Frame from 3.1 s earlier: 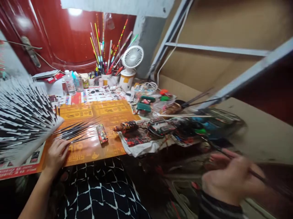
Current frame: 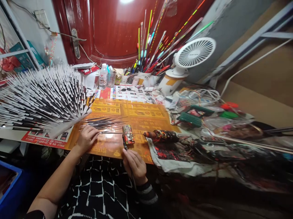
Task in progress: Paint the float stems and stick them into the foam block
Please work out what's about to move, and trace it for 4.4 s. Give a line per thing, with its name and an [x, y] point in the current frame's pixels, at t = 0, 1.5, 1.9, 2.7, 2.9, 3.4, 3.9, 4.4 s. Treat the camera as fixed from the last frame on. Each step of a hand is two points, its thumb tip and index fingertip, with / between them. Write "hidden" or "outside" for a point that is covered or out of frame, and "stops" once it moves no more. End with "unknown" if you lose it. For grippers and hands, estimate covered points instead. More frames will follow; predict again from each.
thin dark paintbrush: [129, 162] [129, 161] [131, 164] [130, 162] [130, 162] [130, 165] [137, 167] [141, 151]
thin black float stem: [111, 133] [112, 131] [102, 135] [49, 115] [52, 116] hidden hidden hidden
thin black float stem: hidden hidden hidden hidden hidden hidden [97, 127] [108, 132]
left hand: [99, 132]/[100, 133] [99, 131]/[99, 132] [88, 136]/[90, 135] [51, 121]/[57, 122] [50, 122]/[57, 121] [86, 136]/[87, 136] [83, 130]/[84, 130] [95, 131]/[95, 132]
right hand: [125, 156]/[124, 151] [125, 153]/[126, 146] [126, 159]/[125, 155] [125, 159]/[124, 156] [125, 159]/[125, 156] [125, 158]/[125, 154] [132, 157]/[132, 151] [138, 146]/[139, 137]

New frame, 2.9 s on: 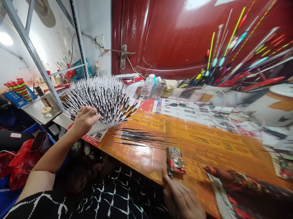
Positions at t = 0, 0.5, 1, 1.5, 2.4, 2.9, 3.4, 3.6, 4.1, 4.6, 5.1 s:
thin dark paintbrush: [174, 190] [174, 193] [187, 200] [199, 183] [196, 187] [142, 175] [141, 173] [141, 173] [141, 173] [142, 174] [176, 189]
thin black float stem: hidden hidden [133, 135] [147, 143] [150, 144] stops
left hand: [95, 116]/[101, 117] [119, 140]/[120, 141] [118, 133]/[119, 134] [131, 137]/[131, 139] [135, 139]/[135, 140] stops
right hand: [166, 184]/[167, 178] [166, 183]/[168, 176] [178, 185]/[182, 177] [192, 176]/[198, 164] [185, 177]/[193, 166] [138, 168]/[138, 159] [138, 167]/[137, 158] [138, 167]/[138, 158] [138, 167]/[137, 157] [140, 170]/[140, 161] [169, 180]/[172, 172]

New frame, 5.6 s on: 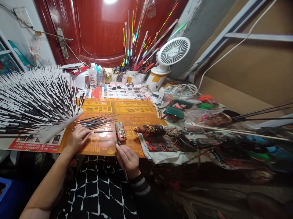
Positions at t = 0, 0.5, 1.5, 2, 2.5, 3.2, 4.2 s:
thin dark paintbrush: [122, 158] [122, 157] [123, 157] [122, 158] [123, 157] [123, 158] [130, 143]
thin black float stem: [104, 131] [104, 131] [11, 146] [32, 123] hidden hidden hidden
left hand: [90, 133]/[91, 133] [91, 133]/[91, 133] [11, 151]/[22, 146] [31, 130]/[40, 129] [26, 144]/[29, 141] [79, 134]/[80, 134] [92, 132]/[94, 130]
right hand: [119, 151]/[117, 145] [119, 151]/[118, 144] [119, 155]/[118, 152] [119, 154]/[117, 153] [118, 154]/[117, 152] [121, 155]/[120, 149] [126, 140]/[130, 129]

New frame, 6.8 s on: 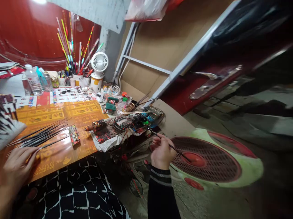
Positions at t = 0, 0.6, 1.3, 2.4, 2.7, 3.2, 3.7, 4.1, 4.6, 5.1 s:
thin dark paintbrush: [168, 145] [60, 183] [57, 183] [56, 182] [56, 182] [56, 182] [73, 173] [79, 166] stops
thin black float stem: [54, 143] [57, 148] [57, 149] [56, 148] [56, 148] [57, 148] [56, 148] stops
left hand: [38, 152]/[41, 149] [41, 155]/[45, 154] [41, 156]/[44, 155] [40, 155]/[43, 155] [40, 155]/[44, 155] [40, 155]/[44, 155] [40, 155]/[43, 154] [39, 154]/[41, 154] stops
right hand: [162, 137]/[159, 135] [57, 178]/[47, 174] [56, 176]/[45, 174] [56, 174]/[45, 173] [55, 175]/[45, 173] [55, 175]/[45, 173] [70, 168]/[63, 165] [76, 161]/[72, 157] stops

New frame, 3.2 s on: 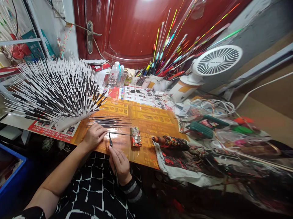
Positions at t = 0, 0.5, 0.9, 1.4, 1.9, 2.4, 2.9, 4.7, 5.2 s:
thin dark paintbrush: [114, 159] [131, 164] [137, 162] [136, 161] [136, 161] [136, 161] [135, 161] hidden hidden
thin black float stem: [120, 134] [120, 133] [120, 132] [120, 132] [120, 131] [120, 131] [120, 131] [40, 110] [48, 107]
left hand: [107, 132]/[108, 132] [107, 132]/[108, 132] [107, 130]/[107, 131] [107, 130]/[107, 131] [107, 130]/[107, 131] [107, 130]/[107, 131] [107, 130]/[107, 131] [40, 116]/[50, 116] [48, 112]/[55, 115]
right hand: [112, 153]/[110, 147] [126, 158]/[126, 151] [133, 156]/[135, 150] [131, 154]/[134, 148] stops

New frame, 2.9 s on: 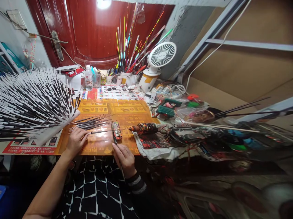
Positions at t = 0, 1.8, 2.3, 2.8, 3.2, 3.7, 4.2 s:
thin black float stem: [101, 132] [8, 131] [18, 126] [23, 127] [17, 124] [16, 120] [16, 127]
left hand: [89, 133]/[89, 134] [9, 138]/[21, 135] [19, 131]/[28, 132] [29, 135]/[31, 135] [22, 131]/[25, 132] [22, 125]/[24, 128] [21, 132]/[22, 127]

